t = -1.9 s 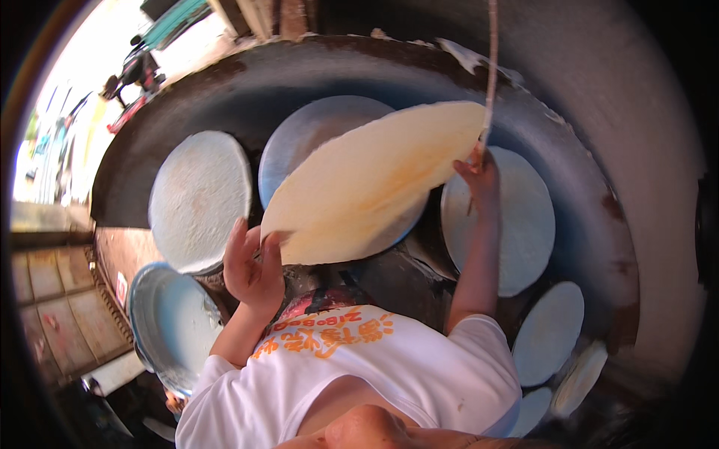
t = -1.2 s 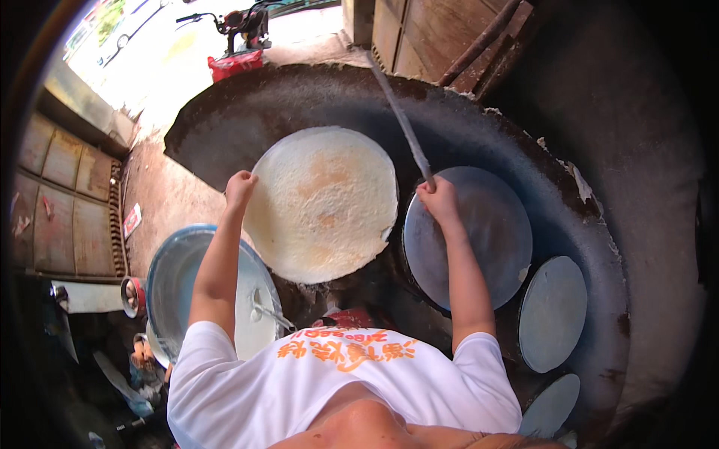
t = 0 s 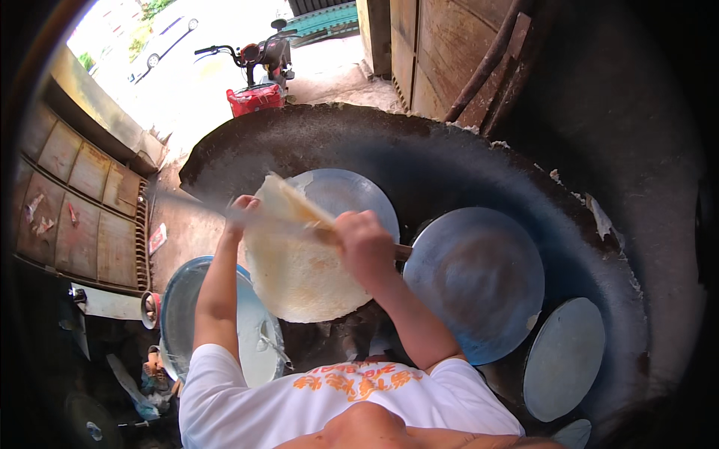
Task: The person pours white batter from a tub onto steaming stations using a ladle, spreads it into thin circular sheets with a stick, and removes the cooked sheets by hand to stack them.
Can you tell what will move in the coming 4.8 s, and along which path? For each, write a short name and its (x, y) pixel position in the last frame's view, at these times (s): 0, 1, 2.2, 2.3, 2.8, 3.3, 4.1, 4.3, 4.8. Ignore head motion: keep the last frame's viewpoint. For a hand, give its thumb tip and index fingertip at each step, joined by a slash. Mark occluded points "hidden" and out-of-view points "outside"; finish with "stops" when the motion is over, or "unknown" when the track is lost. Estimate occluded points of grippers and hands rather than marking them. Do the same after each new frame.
long wooden spreading stick: (270, 222) (567, 434) hidden hidden (469, 384) (421, 279) (309, 260) (291, 266) (295, 252)
thin round cooked sheet: (303, 256) outside outside outside hidden hidden hidden hidden hidden
thin round cooked sheet: (335, 365) (335, 365) (335, 365) (335, 365) (335, 365) (294, 302) (292, 303) (287, 299) (290, 295)
left hand: (255, 200)/(255, 199) outside outside outside (295, 345)/(300, 334) (285, 298)/(284, 296) (321, 343)/(318, 336) (276, 347)/(269, 336) (295, 356)/(288, 351)
right hand: (347, 234)/(348, 228) outside outside outside (428, 423)/(426, 421) (412, 346)/(409, 344) (336, 310)/(339, 292) (314, 308)/(319, 290) (306, 295)/(316, 283)

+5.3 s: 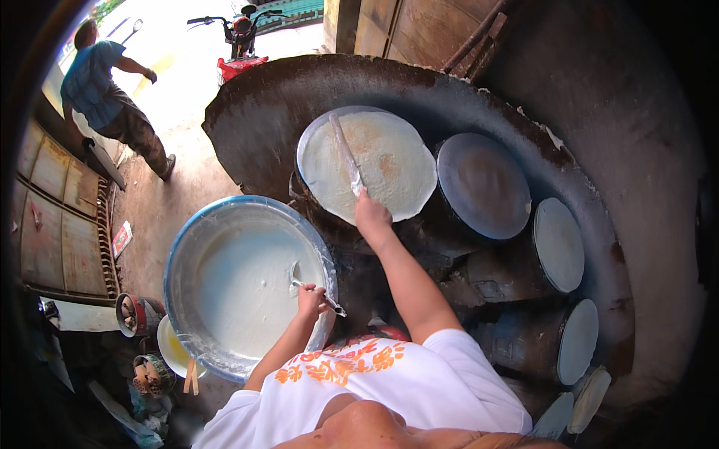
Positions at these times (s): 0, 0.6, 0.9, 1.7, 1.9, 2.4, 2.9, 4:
long wooden spreading stick: (347, 161) (366, 174) (363, 184) (315, 275) (338, 288) (287, 225) (275, 271) (515, 237)
metal ladle: (312, 291) (305, 298) (301, 299) (290, 276) (301, 269) (168, 309) (213, 336) (552, 205)
left hand: (324, 290)/(313, 285) (314, 294)/(304, 287) (307, 302)/(299, 296) (300, 275)/(293, 270) (306, 270)/(305, 272) (156, 260)/(175, 294) (203, 328)/(208, 351) (527, 191)/(523, 198)
right hand: (362, 199)/(365, 197) (384, 224)/(386, 214) (385, 239)/(387, 224) (351, 290)/(348, 286) (361, 300)/(357, 296) (349, 247)/(319, 242) (351, 312)/(332, 305) (491, 262)/(500, 255)

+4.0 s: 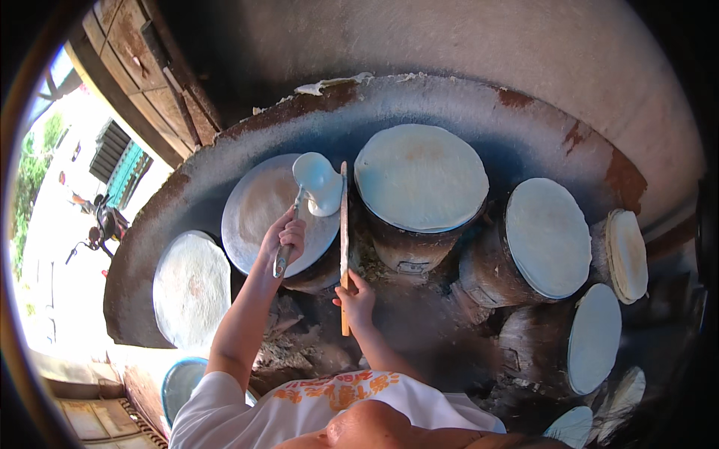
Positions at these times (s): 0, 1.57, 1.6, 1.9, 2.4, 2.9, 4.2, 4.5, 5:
long wooden spreading stick: (344, 241) (309, 192) (307, 193) (308, 186) (270, 209) (276, 214) (284, 227) (304, 225) (253, 282)
metal ladle: (295, 210) (226, 220) (230, 222) (223, 233) (224, 249) (275, 274) (253, 294) (266, 285) (181, 318)
left hand: (290, 207)/(284, 224) (243, 227)/(237, 210) (243, 230)/(238, 213) (236, 243)/(228, 225) (235, 263)/(221, 252) (296, 305)/(277, 286) (277, 316)/(255, 302) (290, 313)/(269, 297) (199, 325)/(192, 301)
right hand: (337, 289)/(345, 271) (325, 240)/(319, 225) (330, 244)/(324, 228) (338, 227)/(329, 214) (315, 218)/(303, 215) (329, 208)/(314, 207) (334, 205)/(316, 209) (366, 214)/(350, 214) (260, 301)/(261, 297)

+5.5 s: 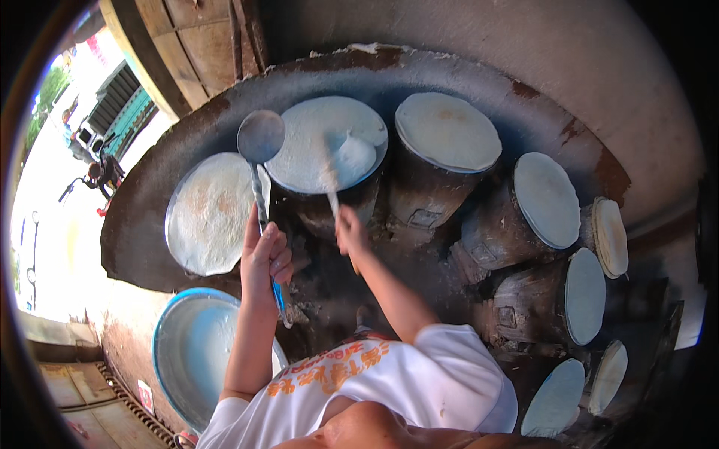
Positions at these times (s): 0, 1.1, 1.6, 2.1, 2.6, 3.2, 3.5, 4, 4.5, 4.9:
long wooden spreading stick: (334, 200) (382, 170) (384, 177) (362, 191) (318, 205) (232, 147) (164, 122) (385, 32) (503, 114) (520, 121)
metal ladle: (262, 213) (352, 139) (343, 151) (319, 197) (235, 352) (241, 323) (241, 323) hidden hidden hidden
thin round cooked sheet: (215, 213) (215, 213) (215, 213) (215, 213) (215, 213) (214, 216) (184, 199) (330, 86) (458, 127) (463, 126)
left hand: (270, 225)/(258, 201) (333, 151)/(335, 146) (334, 151)/(330, 156) (295, 210)/(297, 234) (222, 344)/(228, 346) (226, 273)/(222, 261) (183, 246)/(176, 243) (286, 150)/(294, 137) (439, 165)/(447, 155) (447, 164)/(453, 158)
right hand: (337, 218)/(337, 209) (403, 200)/(401, 189) (406, 216)/(402, 210) (389, 221)/(387, 209) (350, 254)/(351, 251) (264, 194)/(272, 193) (207, 142)/(211, 138) (390, 90)/(395, 88) (491, 155)/(496, 161) (509, 160)/(513, 169)

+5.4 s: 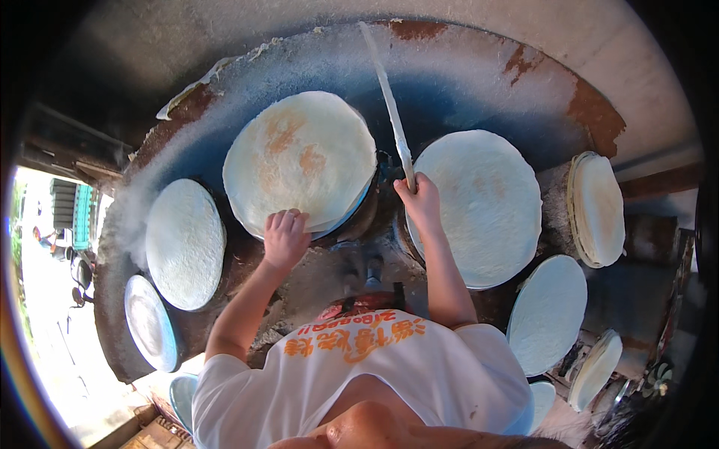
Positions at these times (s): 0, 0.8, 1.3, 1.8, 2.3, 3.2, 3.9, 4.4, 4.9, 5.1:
long wooden spreading stick: (390, 107) (424, 112) (391, 74) (594, 201) (643, 253) (545, 142) (566, 149) (606, 338) (611, 442) (610, 440)
thin round cooked sheet: (300, 164) (297, 129) (290, 64) (495, 180) (605, 201) (595, 199) stops
thin round cooked sheet: (477, 208) (477, 208) (477, 208) (477, 208) (477, 208) (464, 204) (499, 217) (544, 357) (618, 413) (626, 394)
left hand: (302, 231)/(303, 219) (257, 159)/(245, 151) (238, 58)/(232, 45) (547, 129)/(539, 110) (664, 210)/(675, 217) (428, 132)/(428, 118) (434, 144)/(432, 140) (528, 243)/(532, 228) (643, 390)/(645, 389) (629, 366)/(630, 372)
right hand: (395, 182)/(407, 188) (414, 178)/(422, 185) (363, 117)/(379, 102) (528, 256)/(542, 255) (614, 240)/(617, 246) (527, 204)/(530, 203) (541, 227)/(549, 226) (538, 374)/(541, 372) (599, 431)/(599, 433) (598, 418)/(600, 421)

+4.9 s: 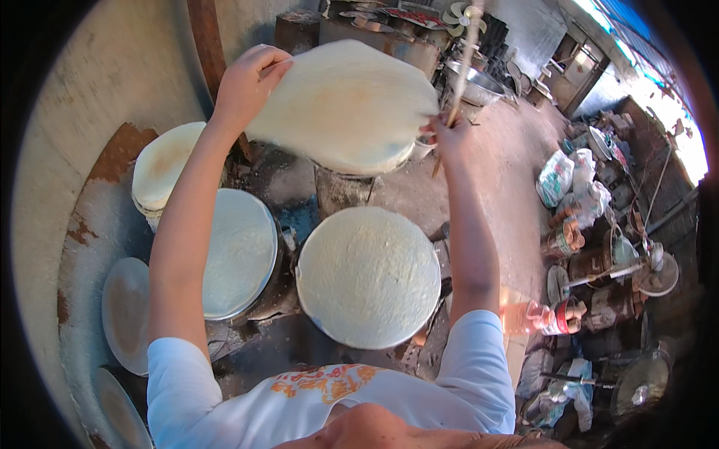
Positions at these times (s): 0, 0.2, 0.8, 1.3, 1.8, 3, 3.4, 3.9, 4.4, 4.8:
long wooden spreading stick: (461, 84) (474, 86) (421, 120) (245, 199) outside outside hidden hidden hidden outside
thin round cooked sheet: (343, 107) (353, 88) (359, 126) hidden hidden hidden hidden hidden hidden hidden
left hand: (287, 71)/(285, 66) (295, 106)/(303, 100) (239, 224)/(241, 208) outside outside outside unknown
right hand: (433, 120)/(436, 120) (425, 125)/(430, 119) (395, 153)/(393, 149) (246, 323)/(240, 320) outside outside unknown

